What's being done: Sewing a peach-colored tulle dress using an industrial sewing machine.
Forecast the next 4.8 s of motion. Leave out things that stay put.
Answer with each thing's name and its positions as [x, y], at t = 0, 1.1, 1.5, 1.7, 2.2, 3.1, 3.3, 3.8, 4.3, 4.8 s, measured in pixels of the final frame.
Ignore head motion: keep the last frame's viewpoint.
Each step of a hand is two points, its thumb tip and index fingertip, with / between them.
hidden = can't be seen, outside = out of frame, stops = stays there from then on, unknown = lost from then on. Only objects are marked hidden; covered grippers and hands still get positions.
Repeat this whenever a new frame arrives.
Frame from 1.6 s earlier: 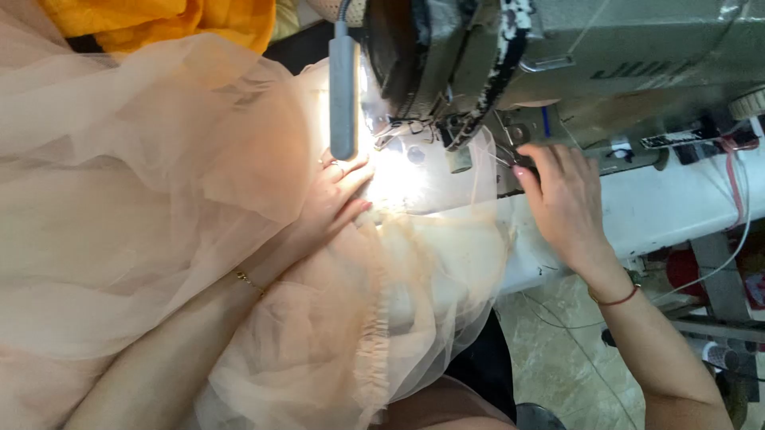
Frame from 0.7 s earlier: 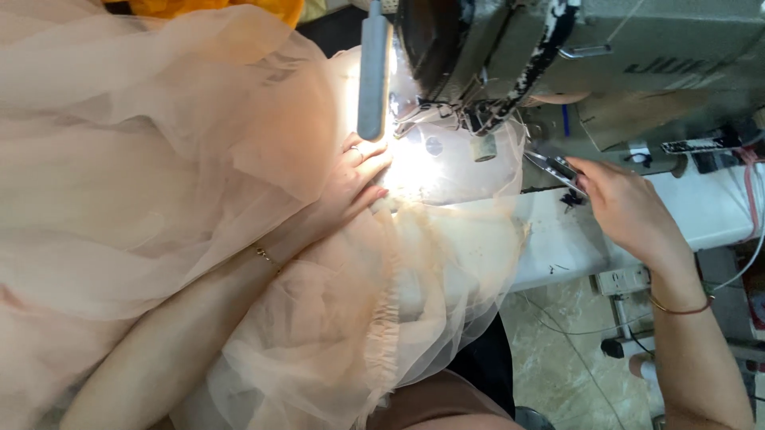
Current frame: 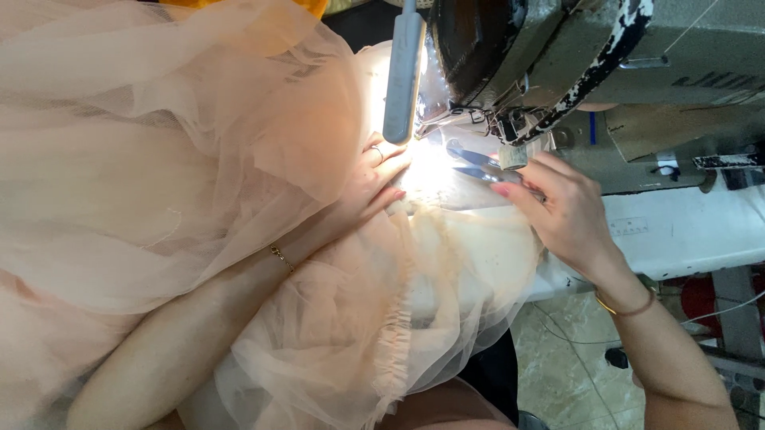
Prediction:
metal thread snips: [493, 172] [456, 149] [454, 150] [453, 150] [457, 149] [457, 149] [457, 150] [454, 150] [470, 163] [475, 151]
right hand: [501, 187]/[506, 180] [467, 159]/[464, 137] [464, 160]/[462, 140] [464, 159]/[459, 140] [467, 161]/[467, 139] [465, 159]/[466, 139] [465, 159]/[465, 139] [461, 160]/[462, 141] [465, 171]/[467, 148] [487, 170]/[491, 152]

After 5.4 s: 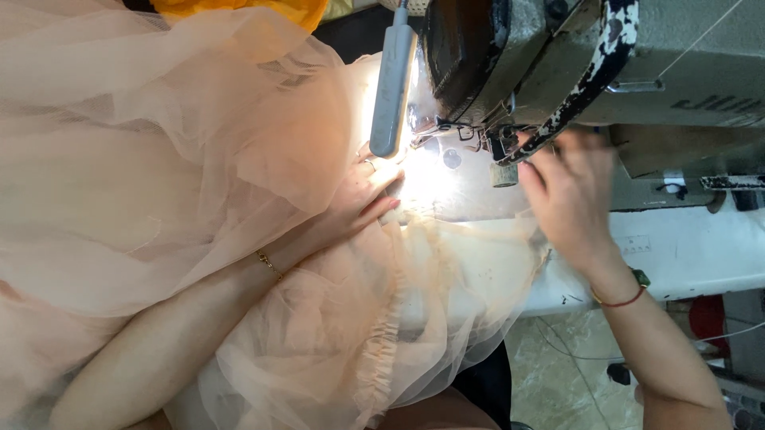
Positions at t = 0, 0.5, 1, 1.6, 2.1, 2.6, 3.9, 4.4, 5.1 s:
peach tulle dress: [233, 203] [231, 209] [234, 213] [233, 216] [233, 217] [234, 215] [226, 216] [214, 232] [208, 225]
metal thread snips: [521, 169] [562, 175] stops
left hand: [396, 202]/[397, 186] [394, 209]/[406, 175] [395, 203]/[395, 175] [395, 202]/[396, 176] [395, 201]/[397, 170] [393, 203]/[398, 174] [416, 244]/[400, 205] [422, 251]/[423, 215] [418, 194]/[423, 156]
right hand: [517, 169]/[540, 157] [444, 196]/[435, 176] [437, 198]/[431, 172] [439, 199]/[431, 177] [440, 195]/[432, 171] [444, 188]/[437, 161] [518, 294]/[483, 235] [467, 206]/[456, 192] [473, 144]/[460, 139]

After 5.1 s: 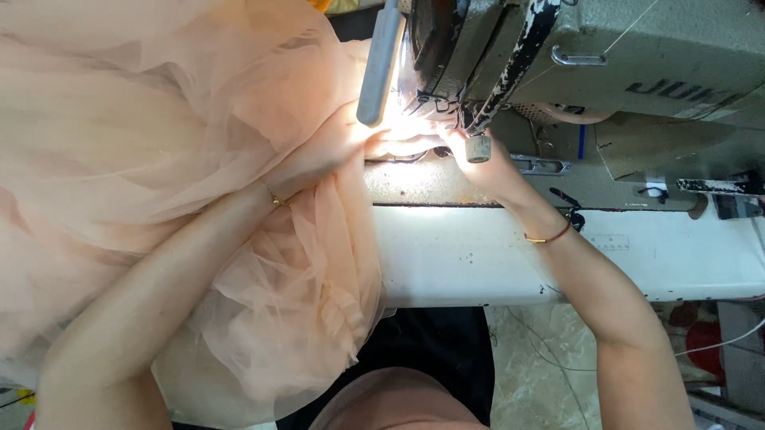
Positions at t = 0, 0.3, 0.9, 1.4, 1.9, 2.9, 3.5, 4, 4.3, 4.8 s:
peach tulle dress: [197, 185] [195, 185] [196, 185] [198, 185] [218, 196] [231, 172] [235, 173] stops
left hand: [388, 169]/[395, 135] [384, 143]/[391, 122] [380, 131]/[384, 134] [374, 158]/[373, 157] [400, 291]/[398, 231] [395, 220]/[398, 169] stops
right hand: [447, 136]/[437, 132] [447, 135]/[443, 120] [448, 135]/[442, 123] [447, 148]/[435, 140] [487, 181]/[461, 162] [419, 197]/[414, 168] [417, 205]/[414, 169] stops

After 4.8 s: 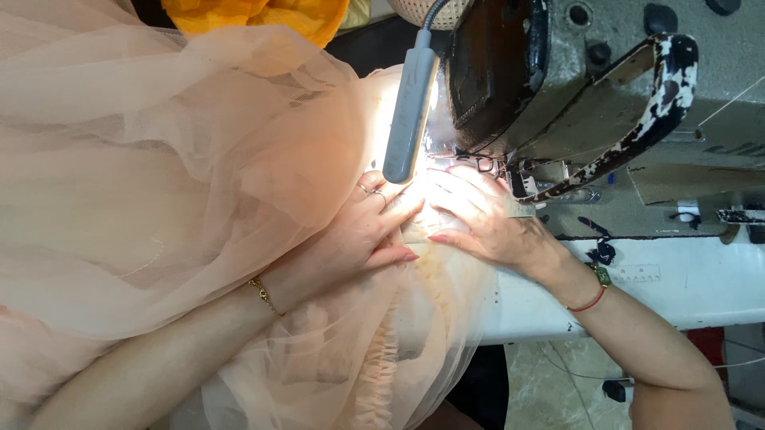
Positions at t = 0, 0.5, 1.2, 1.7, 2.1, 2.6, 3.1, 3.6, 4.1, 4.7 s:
left hand: [415, 260]/[419, 207] [415, 257]/[421, 204] [413, 257]/[420, 201] [413, 252]/[419, 195] [413, 253]/[416, 197] [414, 253]/[417, 192] [415, 250]/[418, 189] [414, 250]/[416, 188] [415, 248]/[418, 186] [418, 242]/[418, 218]
right hand: [434, 239]/[434, 198] [435, 239]/[436, 200] [436, 238]/[438, 198] [438, 240]/[437, 208] [437, 240]/[437, 200] [434, 237]/[436, 199] [436, 236]/[438, 197] [436, 236]/[436, 196] [454, 240]/[450, 199] outside

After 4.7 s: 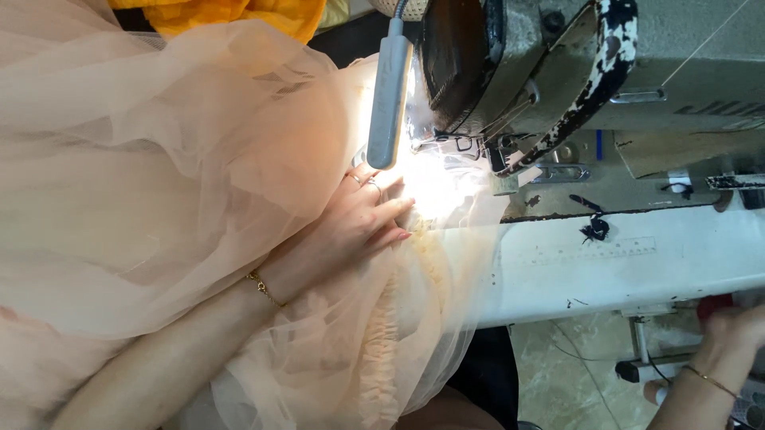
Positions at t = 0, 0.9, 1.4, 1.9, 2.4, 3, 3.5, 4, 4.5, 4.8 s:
peach tulle dress: [221, 214] [225, 214] [215, 217] [206, 219] [210, 219] [214, 222] stops
left hand: [406, 236]/[404, 213] [408, 238]/[402, 208] [402, 255]/[396, 236] [393, 262]/[396, 235] [396, 262]/[405, 215] [398, 258]/[399, 191] stops
right hand: outside [757, 293]/[744, 255] [606, 252]/[621, 235] [456, 213]/[457, 202] [425, 220]/[417, 191] [414, 219]/[410, 192] stops

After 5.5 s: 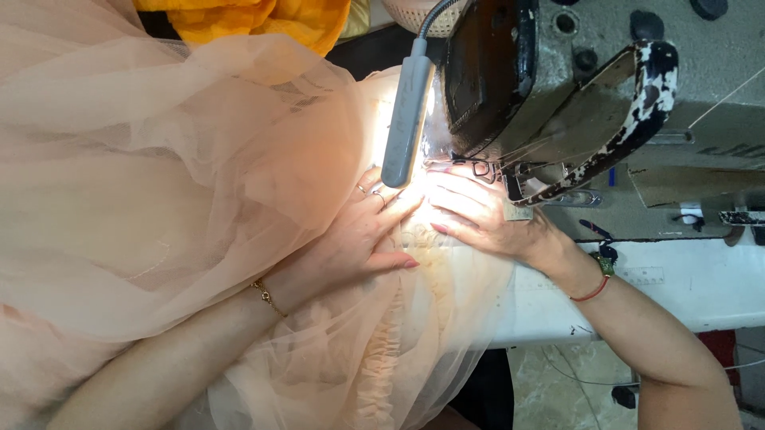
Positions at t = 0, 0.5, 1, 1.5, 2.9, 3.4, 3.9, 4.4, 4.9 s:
left hand: [415, 266]/[419, 197] [416, 264]/[418, 193] [417, 259]/[416, 193] [418, 260]/[418, 193] [418, 255]/[419, 192] stops
right hand: [435, 225]/[430, 195] [441, 227]/[436, 204] [437, 223]/[432, 195] [438, 222]/[434, 192] [447, 219]/[435, 199] stops

